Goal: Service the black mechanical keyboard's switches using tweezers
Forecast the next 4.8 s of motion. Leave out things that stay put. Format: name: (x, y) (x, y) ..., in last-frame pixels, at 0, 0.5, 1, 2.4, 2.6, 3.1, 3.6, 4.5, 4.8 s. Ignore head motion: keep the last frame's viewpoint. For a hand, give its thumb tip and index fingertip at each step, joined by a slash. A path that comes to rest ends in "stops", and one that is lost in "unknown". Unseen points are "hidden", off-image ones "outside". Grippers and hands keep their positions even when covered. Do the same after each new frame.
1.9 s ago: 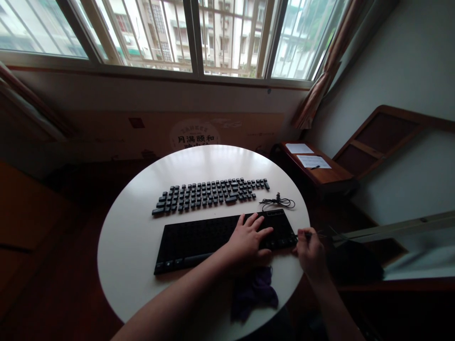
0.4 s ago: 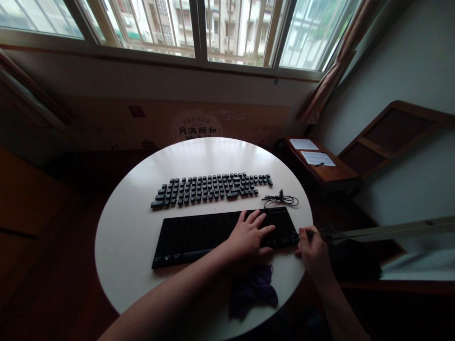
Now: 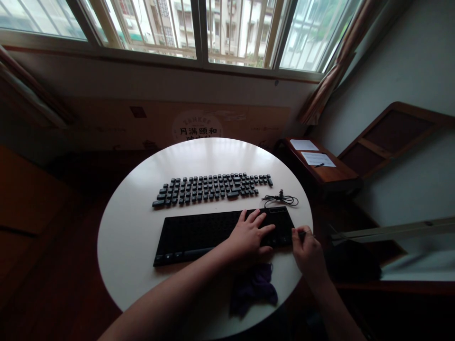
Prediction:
metal wire keycap puller (tweezers): (310, 235) (315, 241) (307, 239) (297, 266) (292, 281) (302, 264) (265, 248) hidden hidden
long black keycap: (289, 238) (289, 238) (289, 238) hidden hidden (280, 242) (271, 214) (263, 190) (262, 192)
right hand: (293, 230)/(296, 236) (302, 233)/(301, 236) (294, 234)/(295, 239) (284, 257)/(284, 263) (279, 269)/(276, 275) (294, 252)/(282, 249) (252, 245)/(245, 244) (260, 190)/(261, 188) (259, 194)/(262, 192)

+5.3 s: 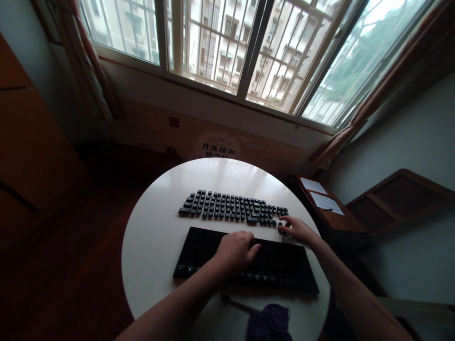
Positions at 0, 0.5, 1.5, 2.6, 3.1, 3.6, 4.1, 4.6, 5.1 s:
metal wire keycap puller (tweezers): hidden hidden hidden hidden (315, 223) (341, 242) (243, 257) (198, 254) (198, 257)
coiled black cable: (289, 240) (292, 239) (303, 245) stops
left hand: (258, 246)/(252, 247) (254, 245)/(249, 246) (249, 255)/(246, 243) (249, 255)/(246, 243) (247, 252)/(246, 241) (250, 243)/(248, 233) (183, 245)/(183, 244) (167, 259)/(168, 266) (171, 261)/(169, 268)
right hand: (280, 227)/(279, 220) (285, 232)/(287, 231) (287, 237)/(289, 234) (282, 228)/(278, 221) (307, 222)/(298, 217) (339, 231)/(325, 239) (241, 266)/(236, 258) (185, 259)/(190, 260) (187, 263)/(190, 264)

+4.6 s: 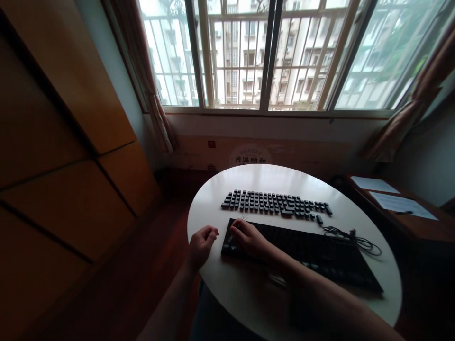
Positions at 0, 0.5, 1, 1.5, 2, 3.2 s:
metal wire keycap puller (tweezers): (238, 228) (239, 231) (237, 235) (229, 244) (237, 234) (232, 245)
left hand: (217, 231)/(218, 238) (219, 233)/(219, 240) (216, 231)/(221, 240) (220, 235)/(220, 243) (225, 238)/(224, 244) (223, 240)/(224, 244)
right hand: (229, 229)/(233, 233) (231, 233)/(233, 237) (228, 242)/(230, 243) (224, 256)/(224, 252) (229, 238)/(230, 240) (228, 248)/(229, 247)

